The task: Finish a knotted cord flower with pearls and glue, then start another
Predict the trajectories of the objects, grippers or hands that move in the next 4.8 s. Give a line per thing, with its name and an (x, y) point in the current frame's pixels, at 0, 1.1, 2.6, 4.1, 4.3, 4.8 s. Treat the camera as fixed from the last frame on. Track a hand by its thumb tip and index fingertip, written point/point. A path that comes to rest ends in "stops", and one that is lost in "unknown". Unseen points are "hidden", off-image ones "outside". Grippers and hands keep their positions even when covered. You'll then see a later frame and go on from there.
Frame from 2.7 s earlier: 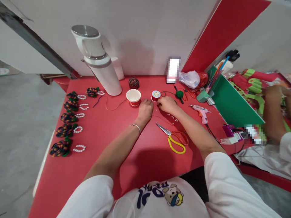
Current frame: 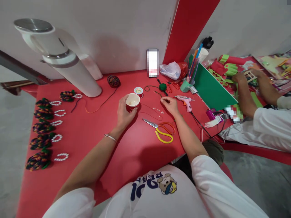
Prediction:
left hand: (135, 108)/(130, 96) (133, 110)/(130, 96) (155, 108)/(155, 110) (135, 99)/(139, 98) (134, 100)/(137, 100) (159, 115)/(157, 112)
right hand: (161, 99)/(160, 99) (191, 106)/(193, 105) (173, 104)/(170, 102) (142, 98)/(140, 96) (141, 99)/(137, 97) (164, 114)/(163, 110)

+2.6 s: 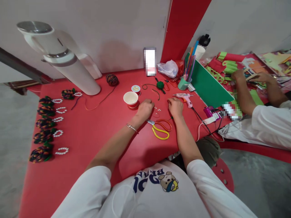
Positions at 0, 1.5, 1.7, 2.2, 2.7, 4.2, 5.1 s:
left hand: (152, 106)/(152, 107) (131, 96)/(135, 95) (130, 98)/(134, 97) (155, 112)/(154, 109) (155, 109)/(155, 110) (151, 106)/(155, 106) (135, 99)/(139, 99)
right hand: (170, 102)/(167, 100) (138, 95)/(136, 93) (137, 96)/(134, 94) (161, 111)/(160, 108) (159, 108)/(158, 109) unknown

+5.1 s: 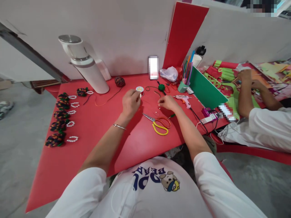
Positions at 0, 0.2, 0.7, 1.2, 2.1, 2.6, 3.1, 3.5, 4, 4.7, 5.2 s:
red and white paper cup: (136, 98) (136, 98) (136, 98) (136, 98) (127, 94) (130, 87) stops
spool of red thread: (140, 90) (140, 90) (140, 90) (140, 90) (139, 90) (141, 91) (146, 90) (152, 94) (150, 96) (147, 94) (147, 94)
thin red thread piece: hidden hidden hidden hidden hidden hidden hidden (141, 106) (134, 108) (137, 108) (140, 108)
left hand: (139, 97)/(143, 97) (158, 113)/(158, 111) (152, 107)/(152, 105) (132, 93)/(134, 94) (134, 99)/(122, 87) (135, 91)/(123, 81) (136, 91)/(136, 89) (142, 96)/(141, 100) (133, 105)/(134, 108) (138, 109)/(136, 113) (131, 105)/(128, 112)
right hand: (159, 104)/(157, 103) (159, 107)/(157, 107) (158, 107)/(156, 107) (135, 92)/(135, 96) (142, 90)/(138, 87) (139, 93)/(138, 85) (142, 93)/(143, 82) (150, 96)/(151, 87) (147, 98)/(147, 91) (141, 109)/(137, 109) (156, 123)/(155, 117)

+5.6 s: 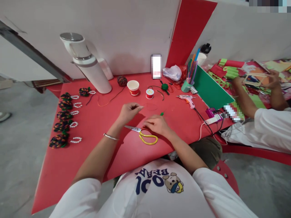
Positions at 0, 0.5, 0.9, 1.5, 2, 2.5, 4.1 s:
green-handled hook tool: (162, 114) (160, 115) (158, 116) (156, 117) stops
left hand: (144, 106)/(140, 110) (147, 106)/(144, 110) (147, 106)/(144, 109) (145, 104)/(142, 107) (147, 106)/(144, 109) (149, 111)/(147, 112) (149, 100)/(144, 93)
right hand: (143, 123)/(141, 121) (146, 107)/(145, 108) (150, 109)/(146, 98) (152, 106)/(149, 102) (147, 108)/(145, 108) (154, 103)/(153, 104) (155, 102)/(153, 104)

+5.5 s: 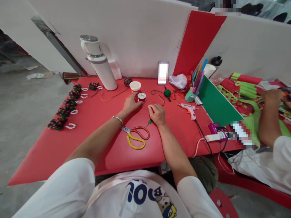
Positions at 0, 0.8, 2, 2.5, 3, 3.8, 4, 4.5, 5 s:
yellow and red handled scissors: (135, 136) (135, 136) (135, 136) (135, 136) (134, 138) (130, 121) (129, 121) (129, 121) (132, 116)
green-handled hook tool: (150, 122) (150, 122) (150, 122) (150, 122) (150, 122) (150, 122) (146, 114) (148, 111) (148, 106)
thin red thread piece: hidden hidden (149, 108) (145, 103) (141, 100) stops
right hand: (149, 107)/(148, 108) (148, 108)/(147, 109) (155, 103)/(154, 104) (152, 105)/(151, 106) (147, 108)/(146, 109) (151, 102)/(151, 97) (148, 108)/(147, 107) (148, 112)/(150, 112) (149, 106)/(149, 105)

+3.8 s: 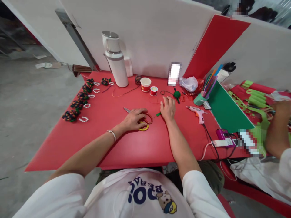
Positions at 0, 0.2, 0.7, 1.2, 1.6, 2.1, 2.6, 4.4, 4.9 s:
green-handled hook tool: (159, 114) (158, 114) (159, 111) (161, 106) (160, 109) (156, 110) (157, 106) (162, 115) (162, 115)
left hand: (147, 124)/(146, 119) (147, 122)/(144, 120) (147, 121)/(144, 118) (146, 107)/(148, 108) (148, 110)/(148, 110) (147, 108)/(147, 109) (146, 107)/(145, 109) (137, 92)/(138, 85) (156, 94)/(147, 80)
right hand: (161, 102)/(161, 98) (158, 108)/(157, 107) (158, 112)/(160, 112) (160, 107)/(159, 105) (159, 109)/(157, 106) (155, 111)/(154, 108) (160, 107)/(162, 102) (158, 113)/(157, 111) (160, 112)/(158, 110)

